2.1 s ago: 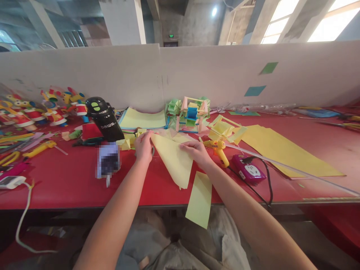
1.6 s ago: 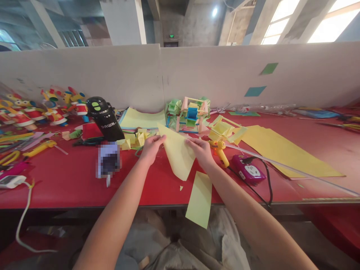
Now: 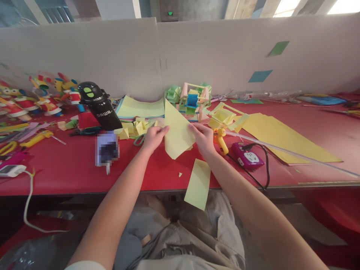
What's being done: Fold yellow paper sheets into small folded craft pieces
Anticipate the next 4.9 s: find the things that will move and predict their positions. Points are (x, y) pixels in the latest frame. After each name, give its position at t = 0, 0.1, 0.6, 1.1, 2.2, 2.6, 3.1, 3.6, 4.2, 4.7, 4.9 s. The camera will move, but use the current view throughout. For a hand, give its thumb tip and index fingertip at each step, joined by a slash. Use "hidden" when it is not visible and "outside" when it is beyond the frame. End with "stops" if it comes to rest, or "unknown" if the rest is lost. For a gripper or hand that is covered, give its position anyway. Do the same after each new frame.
pale yellow paper sheet with pointed corner: (178, 133) (178, 132) (177, 130) (177, 128) (173, 128) (174, 131) (176, 135) (172, 152) (165, 154) (163, 154) (158, 151)
left hand: (170, 128)/(166, 133) (171, 129)/(169, 133) (168, 130)/(167, 130) (166, 127)/(166, 131) (159, 125)/(160, 128) (161, 124)/(163, 127) (165, 127)/(166, 133) (170, 137)/(172, 140) (172, 138)/(174, 140) (169, 137)/(172, 141) (163, 135)/(166, 139)
right hand: (190, 124)/(187, 124) (191, 123)/(187, 124) (191, 124)/(187, 124) (190, 125)/(187, 126) (182, 131)/(183, 135) (179, 133)/(180, 139) (182, 129)/(181, 138) (179, 135)/(179, 134) (179, 140)/(176, 141) (179, 141)/(176, 143) (181, 140)/(179, 142)

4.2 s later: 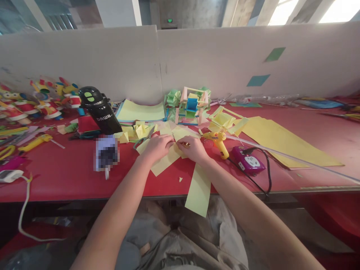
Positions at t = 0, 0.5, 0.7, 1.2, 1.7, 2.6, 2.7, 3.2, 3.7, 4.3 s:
pale yellow paper sheet with pointed corner: (165, 157) (163, 158) (158, 155) (159, 155) (159, 157) (165, 147) (165, 147) (165, 138) (174, 136) (164, 133)
left hand: (172, 142)/(174, 144) (169, 141)/(172, 145) (163, 139)/(166, 143) (160, 139)/(163, 142) (170, 141)/(172, 143) (152, 137)/(152, 138) (151, 137)/(150, 138) (158, 134)/(162, 128) (172, 136)/(174, 139) (159, 127)/(161, 129)
right hand: (178, 144)/(176, 145) (179, 145)/(176, 147) (181, 144)/(179, 146) (180, 141)/(178, 140) (179, 143)/(175, 146) (186, 137)/(183, 141) (187, 137)/(185, 140) (185, 137)/(184, 141) (182, 141)/(179, 144) (182, 139)/(181, 139)

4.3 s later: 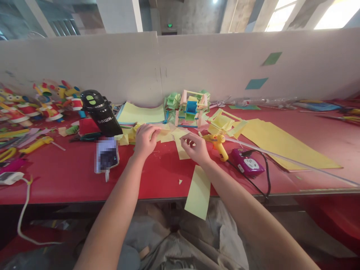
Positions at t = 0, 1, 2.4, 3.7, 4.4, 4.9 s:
pale yellow paper sheet with pointed corner: (164, 135) (170, 134) (177, 152) (177, 146) stops
left hand: (159, 130)/(161, 131) (158, 129)/(163, 128) (170, 147)/(168, 143) (173, 138)/(170, 140) stops
right hand: (182, 141)/(181, 141) (189, 130)/(184, 125) (183, 143)/(178, 141) (179, 138)/(180, 137) stops

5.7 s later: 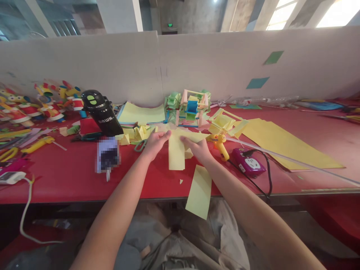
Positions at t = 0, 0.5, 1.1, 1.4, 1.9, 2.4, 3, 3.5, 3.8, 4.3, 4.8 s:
pale yellow paper sheet with pointed corner: (179, 146) (181, 141) (182, 137) (173, 134) (171, 145) (175, 164) (175, 165) (163, 151) (175, 157) (175, 158) (178, 150)
left hand: (173, 131)/(172, 139) (176, 139)/(175, 142) (174, 141)/(172, 143) (162, 137)/(162, 138) (159, 138)/(160, 139) (166, 147)/(166, 152) (172, 147)/(172, 149) (156, 137)/(155, 140) (168, 141)/(168, 144) (169, 143)/(170, 144) (154, 141)/(154, 142)
right hand: (181, 137)/(182, 137) (185, 133)/(186, 134) (189, 131)/(188, 130) (192, 129)/(188, 130) (180, 139)/(179, 136) (177, 141)/(176, 149) (176, 150)/(176, 152) (186, 140)/(185, 142) (178, 143)/(177, 146) (178, 145)/(176, 147) (187, 141)/(184, 143)

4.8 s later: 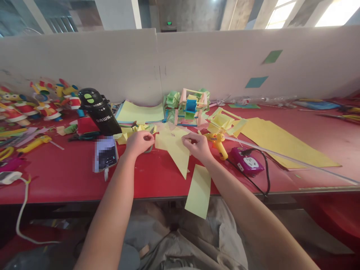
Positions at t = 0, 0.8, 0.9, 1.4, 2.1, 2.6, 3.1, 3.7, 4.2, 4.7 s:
pale yellow paper sheet with pointed corner: (177, 149) (171, 146) (172, 148) (175, 152) (170, 157) (171, 161) (170, 162) (169, 162) (169, 159) (168, 158)
left hand: (153, 140)/(153, 142) (169, 143)/(172, 127) (171, 142)/(173, 128) (174, 154)/(181, 136) (169, 152)/(172, 139) (170, 152)/(174, 146) (168, 151)/(173, 147) (169, 150)/(173, 145) (171, 148)/(170, 149) (170, 147)/(170, 146)
right hand: (186, 140)/(182, 143) (179, 136)/(179, 136) (176, 139)/(177, 137) (172, 144)/(176, 137) (182, 139)/(183, 138) (180, 143)/(178, 144) (183, 147)/(181, 142) (180, 145)/(182, 143) stops

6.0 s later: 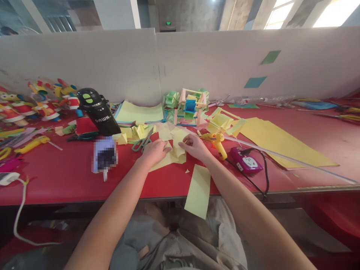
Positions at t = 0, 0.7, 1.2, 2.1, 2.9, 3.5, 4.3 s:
pale yellow paper sheet with pointed corner: (168, 156) (166, 155) (165, 155) (158, 152) (173, 138) (169, 135) (175, 143)
left hand: (171, 148)/(167, 147) (171, 146)/(168, 146) (173, 148)/(168, 145) (169, 140)/(165, 144) (178, 140)/(173, 129) (166, 135)/(163, 129) (160, 134)/(165, 142)
right hand: (180, 145)/(184, 143) (180, 146)/(184, 144) (185, 147)/(185, 144) (184, 143)/(181, 141) (177, 136)/(185, 144) (178, 139)/(182, 145) (188, 140)/(186, 134)

